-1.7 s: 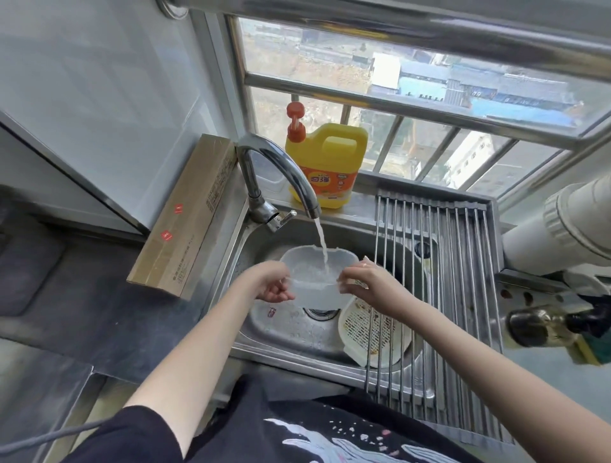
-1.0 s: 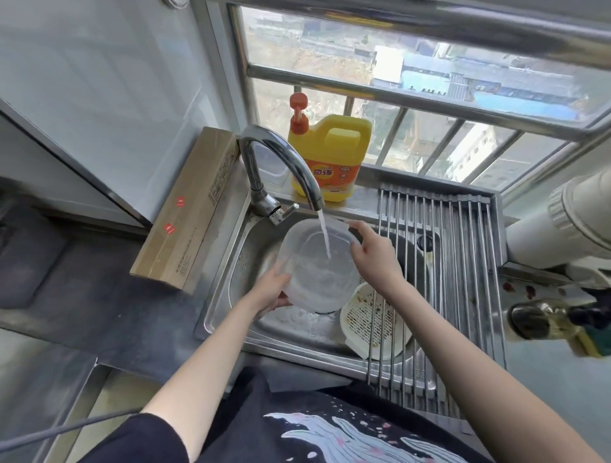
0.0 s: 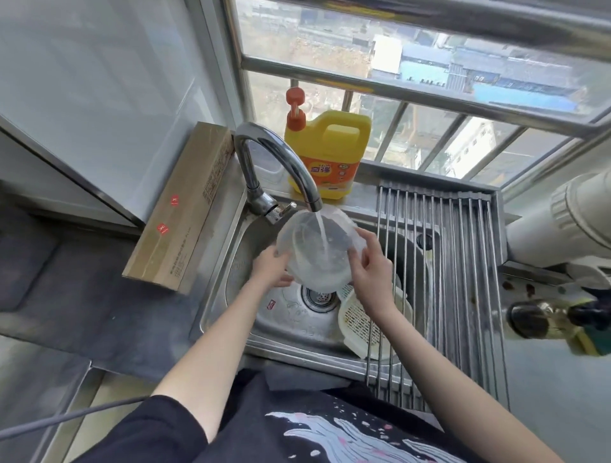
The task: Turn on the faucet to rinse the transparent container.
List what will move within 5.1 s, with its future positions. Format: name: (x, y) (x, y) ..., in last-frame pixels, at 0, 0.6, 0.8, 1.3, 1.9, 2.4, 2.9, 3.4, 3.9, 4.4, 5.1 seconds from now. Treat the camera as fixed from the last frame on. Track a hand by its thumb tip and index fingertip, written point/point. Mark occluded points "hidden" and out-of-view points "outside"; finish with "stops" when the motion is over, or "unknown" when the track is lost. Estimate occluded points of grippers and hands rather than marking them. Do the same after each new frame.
transparent plastic container: (320, 250) (301, 272) (290, 262) (289, 271) (277, 255) (277, 300) (278, 300) (275, 301) (319, 311) (420, 262) (431, 218)
left hand: (290, 251)/(290, 251) (268, 257)/(269, 249) (259, 245)/(267, 223) (252, 265)/(242, 241) (251, 268)/(251, 260) (227, 299)/(246, 263) (265, 275)/(260, 265) (269, 288)/(256, 268) (312, 310)/(306, 272) (406, 276)/(404, 228) (414, 220)/(396, 189)
right hand: (351, 245)/(352, 230) (334, 295)/(333, 296) (310, 292)/(313, 293) (321, 289)/(323, 286) (331, 279)/(320, 265) (296, 290)/(300, 300) (298, 294)/(315, 291) (293, 295)/(313, 294) (346, 306)/(357, 310) (448, 259)/(455, 258) (458, 215)/(468, 212)

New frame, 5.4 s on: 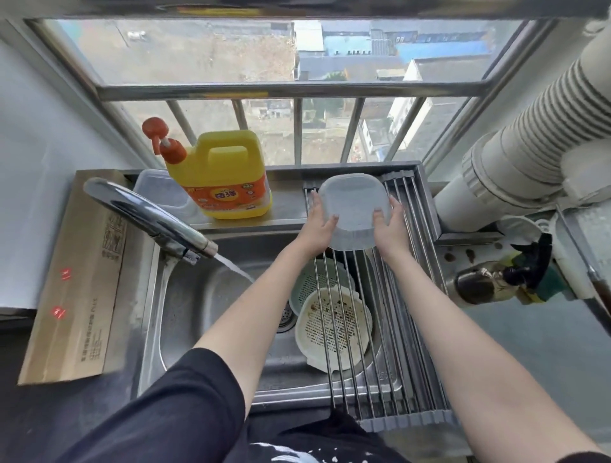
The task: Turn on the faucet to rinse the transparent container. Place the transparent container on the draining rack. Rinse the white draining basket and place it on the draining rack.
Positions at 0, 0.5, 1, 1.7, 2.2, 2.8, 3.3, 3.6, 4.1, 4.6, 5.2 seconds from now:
white draining basket: (333, 327) (333, 327) (322, 331) (242, 290) (233, 287) (258, 273) (257, 306) (250, 311) (220, 308) (205, 297) (221, 284)
left hand: (337, 216)/(314, 195) (299, 316)/(283, 325) (290, 331)/(291, 329) (207, 306)/(217, 305) (214, 296)/(224, 293) (235, 283)/(250, 283) (218, 314)/(227, 321) (207, 309)/(213, 323) (178, 307)/(184, 313) (199, 303)/(177, 280) (227, 301)/(227, 302)
right hand: (376, 206)/(389, 196) (383, 246)/(388, 237) (382, 277)/(384, 266) (281, 261)/(278, 257) (252, 248)/(254, 237) (266, 230)/(281, 227) (289, 259)/(293, 276) (286, 270)/(283, 290) (262, 272)/(256, 278) (251, 250)/(248, 266) (219, 239)/(226, 233)

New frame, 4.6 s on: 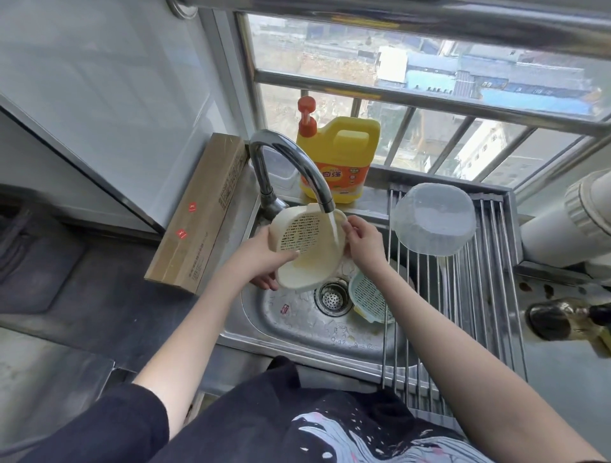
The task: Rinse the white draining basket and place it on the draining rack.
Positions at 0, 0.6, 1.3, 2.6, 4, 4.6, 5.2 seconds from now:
white draining basket: (307, 246) (322, 240) (355, 270) (306, 245) (325, 266) (343, 264) (328, 252)
left hand: (298, 252)/(279, 232) (310, 262)/(308, 265) (328, 291)/(321, 300) (267, 242)/(262, 255) (296, 252)/(279, 278) (310, 245)/(298, 273) (300, 250)/(298, 274)
right hand: (344, 224)/(341, 235) (333, 202)/(335, 200) (366, 220)/(380, 235) (347, 246)/(347, 249) (361, 250)/(366, 254) (351, 270)/(335, 246) (353, 262)/(347, 263)

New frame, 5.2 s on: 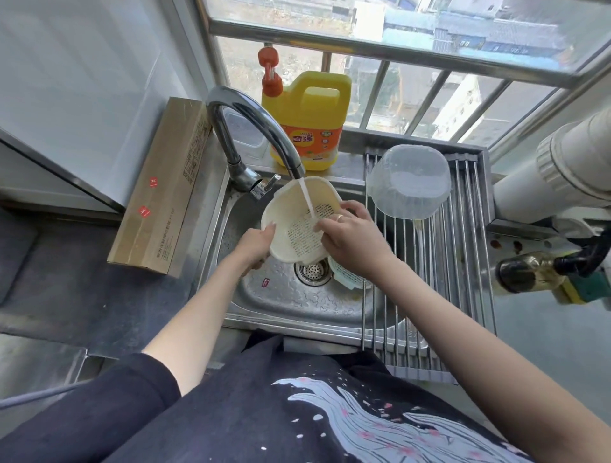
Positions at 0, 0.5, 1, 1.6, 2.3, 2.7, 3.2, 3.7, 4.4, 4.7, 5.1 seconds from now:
white draining basket: (304, 221) (296, 233) (295, 217) (317, 217) (318, 228) (309, 236) (305, 237) (295, 230) (299, 234) (293, 226) (286, 226)
left hand: (274, 222)/(275, 246) (292, 232)/(272, 245) (229, 227)/(251, 246) (276, 198)/(288, 202) (301, 211)/(315, 215) (299, 271)/(311, 255) (296, 224)/(306, 234) (270, 215)/(293, 223) (255, 212)/(283, 226) (264, 220)/(277, 229) (269, 245)/(275, 242)
right hand: (329, 230)/(323, 232) (342, 200)/(312, 220) (326, 219)/(313, 219) (323, 249)/(319, 249) (339, 235)/(315, 242) (334, 212)/(313, 224) (326, 197)/(312, 208) (324, 196)/(318, 191) (329, 221)/(318, 224) (327, 206)/(322, 211) (316, 195)/(305, 202)

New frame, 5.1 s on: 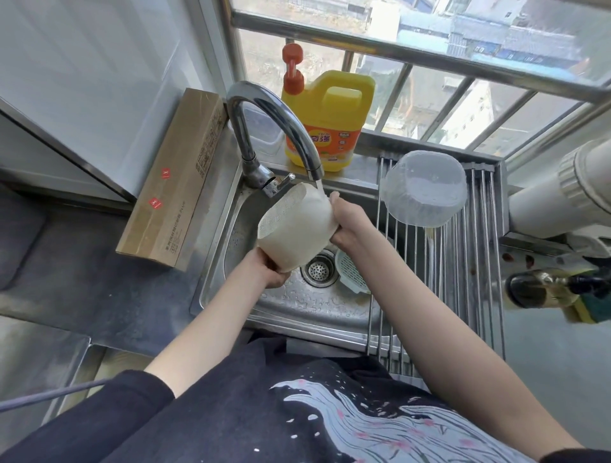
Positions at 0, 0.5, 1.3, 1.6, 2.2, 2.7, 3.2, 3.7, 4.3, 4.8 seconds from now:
white draining basket: (297, 226) (315, 228) (315, 231) (316, 223) (316, 219) (311, 231) (309, 267) (319, 275) (331, 267) (426, 257)
left hand: (278, 244)/(285, 241) (275, 206)/(296, 210) (279, 200)/(298, 211) (284, 227)/(292, 227) (299, 231)/(305, 230) (287, 250)/(293, 233) (275, 306)/(318, 267) (301, 290)/(281, 248) (315, 294)/(307, 282) (400, 269)/(389, 265)
right hand: (329, 196)/(318, 203) (349, 196)/(330, 201) (344, 229)/(328, 236) (357, 221)/(344, 223) (302, 258)/(303, 250) (387, 215)/(362, 234) (323, 257)/(324, 270) (335, 278)/(349, 259) (343, 269)/(361, 236) (439, 234)/(442, 226)

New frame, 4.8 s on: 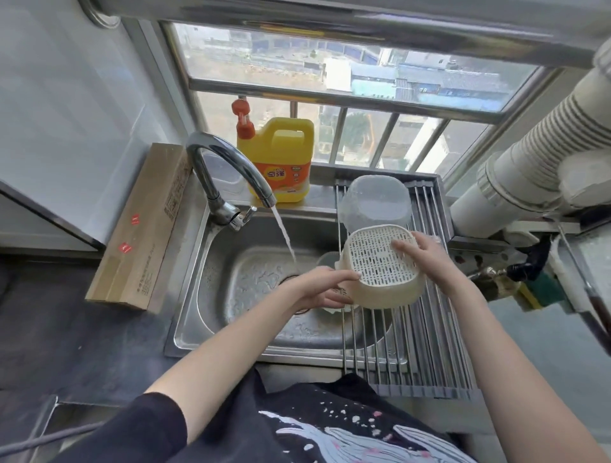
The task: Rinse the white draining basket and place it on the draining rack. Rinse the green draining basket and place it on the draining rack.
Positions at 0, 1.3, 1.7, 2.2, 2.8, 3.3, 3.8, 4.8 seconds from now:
green draining basket: (330, 263) (330, 263) (316, 270) (257, 256) (248, 243) (256, 249) (265, 275) (295, 253)
left hand: (359, 279)/(352, 278) (240, 299)/(247, 298) (229, 299)/(235, 297) (267, 286)/(253, 293) (246, 274)/(232, 257) (255, 275)/(238, 264) (265, 301)/(255, 293) (273, 283)/(275, 274)
right hand: (388, 243)/(392, 237) (307, 316)/(303, 307) (313, 314)/(314, 314) (292, 320)/(289, 298) (296, 285)/(298, 292) (290, 282)/(285, 288) (308, 283)/(302, 289) (325, 230)/(335, 239)

